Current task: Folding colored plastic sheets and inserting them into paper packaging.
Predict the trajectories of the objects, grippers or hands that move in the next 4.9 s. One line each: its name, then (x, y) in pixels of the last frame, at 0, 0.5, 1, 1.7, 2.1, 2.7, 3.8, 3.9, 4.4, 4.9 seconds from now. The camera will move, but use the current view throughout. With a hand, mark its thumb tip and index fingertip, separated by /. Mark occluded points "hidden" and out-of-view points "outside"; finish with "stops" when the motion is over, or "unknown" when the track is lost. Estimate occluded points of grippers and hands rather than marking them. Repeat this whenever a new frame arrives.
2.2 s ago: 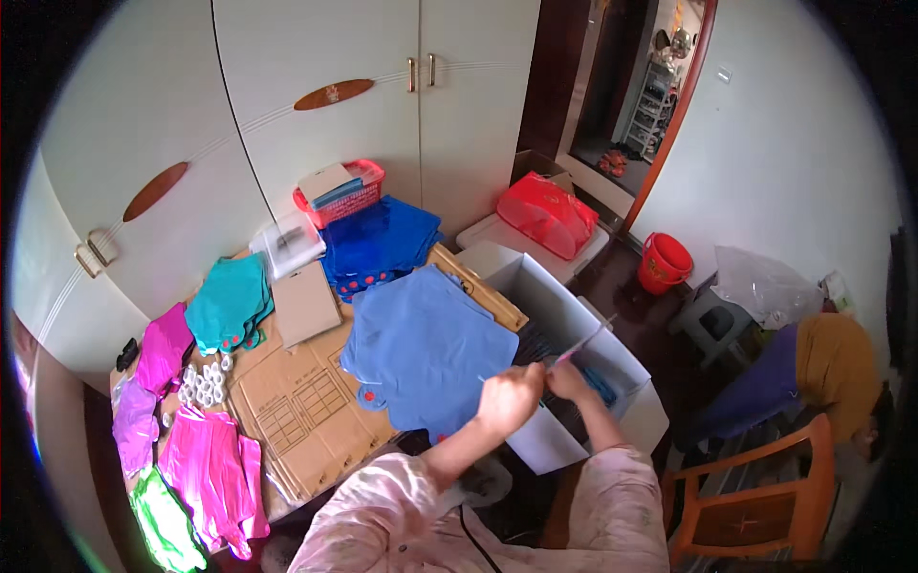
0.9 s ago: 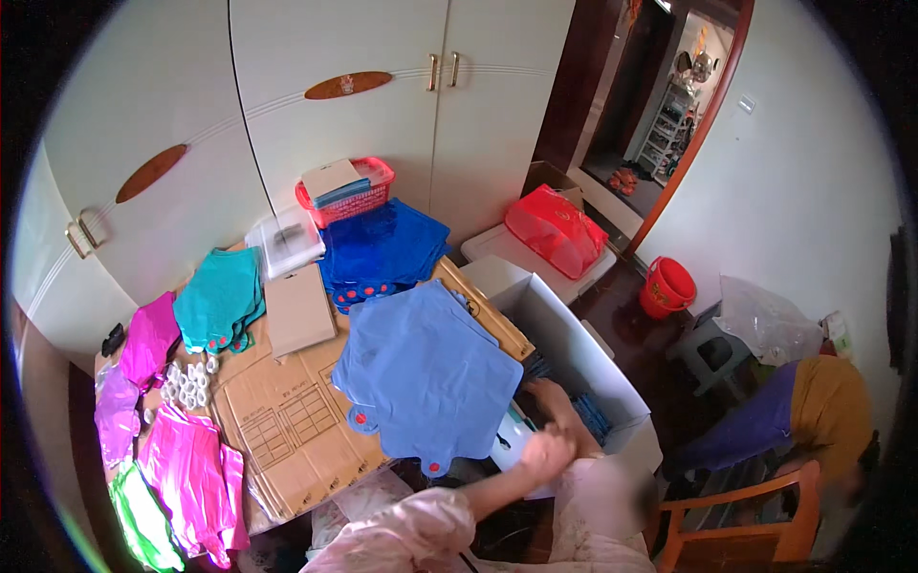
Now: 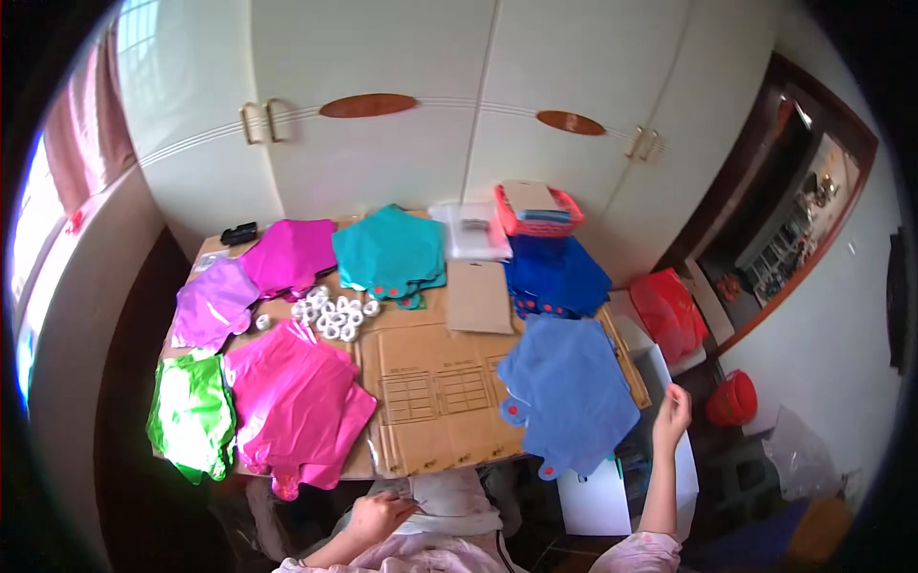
pink foil sheet: (291, 401) (291, 401) (305, 393) (426, 391) (437, 395) stops
bunch of colored foil sheets with light blue top: hidden hidden (570, 387) (570, 387) (570, 387) (574, 387) (574, 279) (570, 275) (561, 273) (542, 268)
left hand: (414, 514)/(412, 508) (333, 531)/(331, 532) (345, 527)/(346, 523) (384, 451)/(392, 415) (397, 425)/(414, 392) (477, 403)/(490, 376) (417, 296)/(424, 284) (414, 281)/(421, 272) (407, 278)/(412, 270) (339, 277)/(343, 273)
right hand: (668, 394)/(668, 386) (304, 425)/(299, 403) (278, 458)/(282, 445) (401, 460)/(405, 446) (515, 436)/(537, 395) (546, 453)/(561, 429) (536, 297)/(532, 294) (537, 293)/(538, 293) (528, 286)/(532, 288) (532, 228)/(533, 219)

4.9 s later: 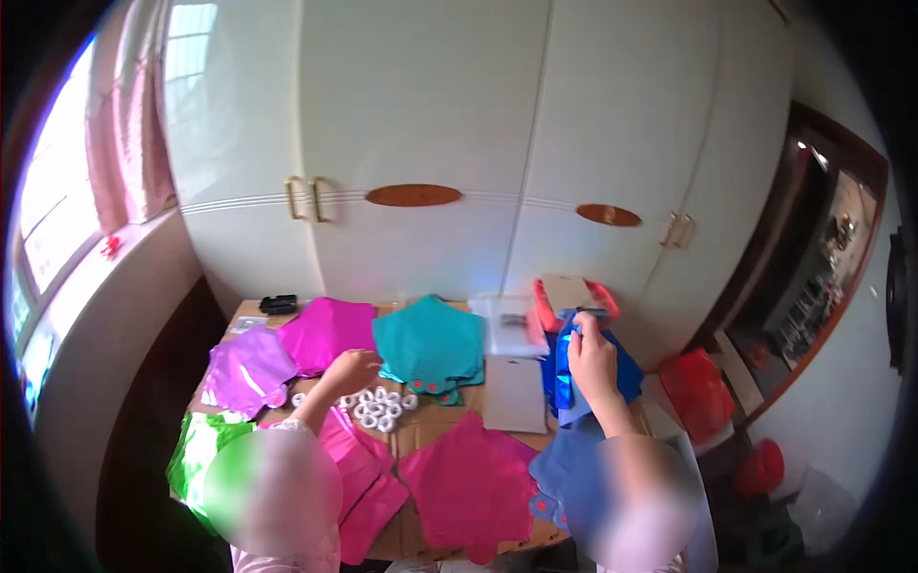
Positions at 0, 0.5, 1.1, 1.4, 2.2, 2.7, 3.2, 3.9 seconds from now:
bunch of colored foil sheets with light blue top: (577, 370) (432, 332) (442, 338) (442, 303) (340, 331) (320, 309) (267, 363) (271, 363)
left hand: (377, 367)/(380, 362) (361, 390)/(363, 382) (391, 386)/(396, 372) (322, 377)/(323, 359) (310, 391)/(309, 374) (263, 417)/(255, 393) (266, 426)/(249, 395) (236, 515)/(221, 465)
right hand: (569, 334)/(570, 325) (412, 378)/(419, 373) (419, 359)/(429, 360) (454, 299)/(460, 290) (326, 374)/(328, 369) (322, 299)/(326, 291) (267, 413)/(269, 406) (281, 361)/(289, 357)

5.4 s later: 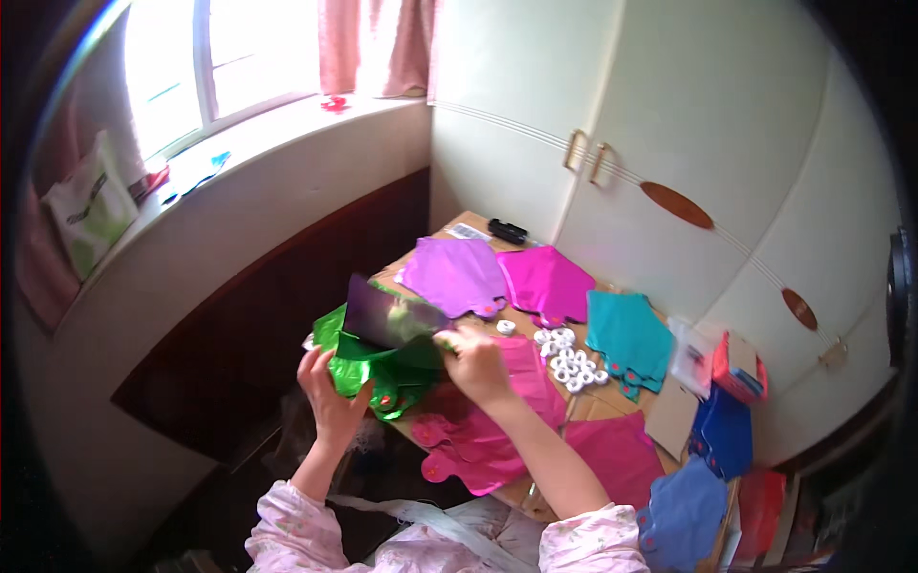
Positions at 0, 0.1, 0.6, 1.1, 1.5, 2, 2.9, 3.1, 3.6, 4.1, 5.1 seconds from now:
bunch of colored foil sheets with light blue top: (397, 324) (456, 305) (669, 434) (602, 492) (595, 484) (593, 470) (577, 486) (574, 486) (579, 491) (561, 496) (566, 501)
left hand: (366, 381)/(331, 350) (393, 392)/(348, 350) (569, 486)/(593, 452) (537, 478)/(548, 467) (551, 460)/(565, 456) (537, 475)/(545, 460) (550, 531)/(561, 544) (552, 530)/(556, 538) (527, 537)/(527, 539) (522, 547)/(524, 560) (527, 527)/(542, 553)
right hand: (444, 347)/(437, 337) (515, 333)/(513, 319) (638, 494)/(643, 493) (575, 559)/(597, 541) (603, 533)/(619, 515) (635, 471)/(655, 455) (618, 466)/(633, 453) (618, 462)/(628, 454) (624, 421)/(618, 418) (593, 416)/(605, 434) (610, 430)/(613, 434)

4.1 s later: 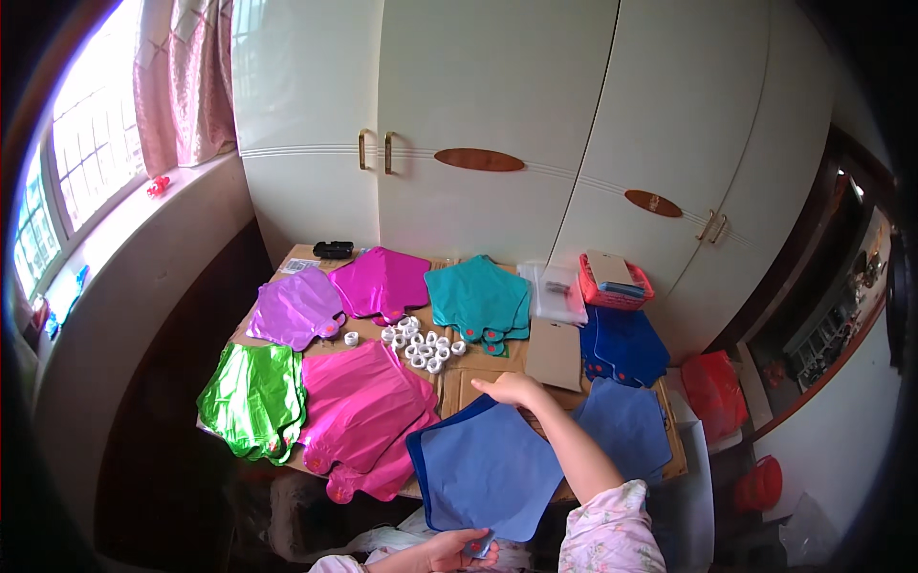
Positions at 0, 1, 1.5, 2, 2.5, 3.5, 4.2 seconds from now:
bunch of colored foil sheets with light blue top: (485, 470) (491, 473) (483, 463) (486, 466) (491, 466) (495, 458) (499, 442)
left hand: (477, 530)/(488, 541) (466, 511)/(497, 528) (478, 517)/(490, 523) (470, 505)/(498, 521) (489, 516)/(501, 523) (491, 505)/(497, 517) (491, 490)/(492, 499)
right hand: (474, 386)/(500, 397) (498, 392)/(506, 394) (479, 384)/(496, 395) (484, 389)/(494, 397) (494, 388)/(505, 397) (501, 388)/(510, 391) (510, 378)/(517, 379)

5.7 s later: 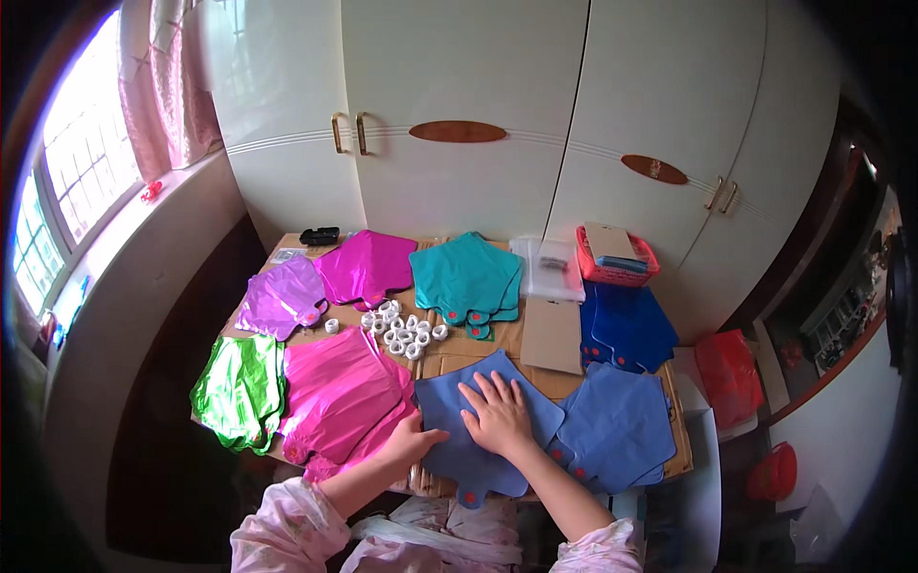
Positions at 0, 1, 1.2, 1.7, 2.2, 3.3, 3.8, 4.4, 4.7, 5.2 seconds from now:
left hand: (441, 430)/(439, 424) (458, 425)/(455, 415) (466, 429)/(462, 421) (441, 450)/(428, 428) (465, 420)/(460, 415) (459, 431)/(472, 396) (459, 436)/(471, 397) (467, 394)/(477, 361) (454, 440)/(475, 385) (455, 481)/(472, 410)
right hand: (466, 411)/(466, 383) (464, 413)/(468, 380) (463, 415)/(468, 381) (454, 424)/(465, 376) (466, 416)/(468, 382) (489, 402)/(494, 397) (476, 416)/(484, 397) (475, 436)/(484, 410) stops

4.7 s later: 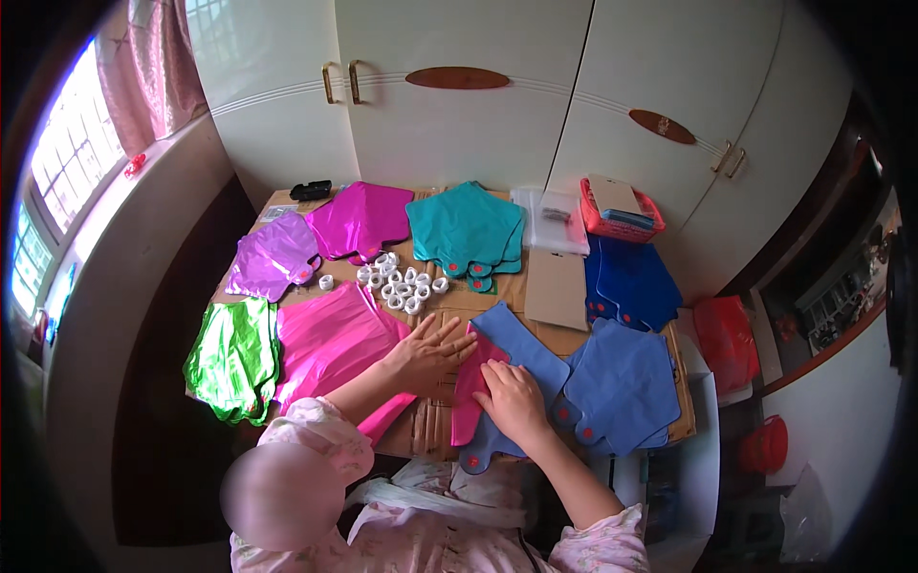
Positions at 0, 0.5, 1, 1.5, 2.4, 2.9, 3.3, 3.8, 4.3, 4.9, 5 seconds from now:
bunch of colored foil sheets with light blue top: (502, 384) (503, 385) (502, 386) (503, 389) (503, 380) (498, 377) (485, 374) (484, 376) (500, 376) (486, 372) (486, 373)
left hand: (455, 400)/(475, 342) (457, 444)/(473, 368) (463, 403)/(475, 328) (459, 443)/(482, 369) (479, 413)/(492, 359) (481, 409)/(493, 355) (473, 403)/(469, 362) (468, 402)/(474, 358) unknown
right hand: (477, 393)/(486, 366) (476, 396)/(487, 367) (478, 397)/(485, 366) (520, 362)/(535, 340) (526, 350)/(536, 337) (530, 386)/(543, 370) (482, 403)/(488, 368) (496, 399)/(505, 354) (534, 366)/(547, 358) (490, 397)/(493, 364) (488, 399)/(491, 367)

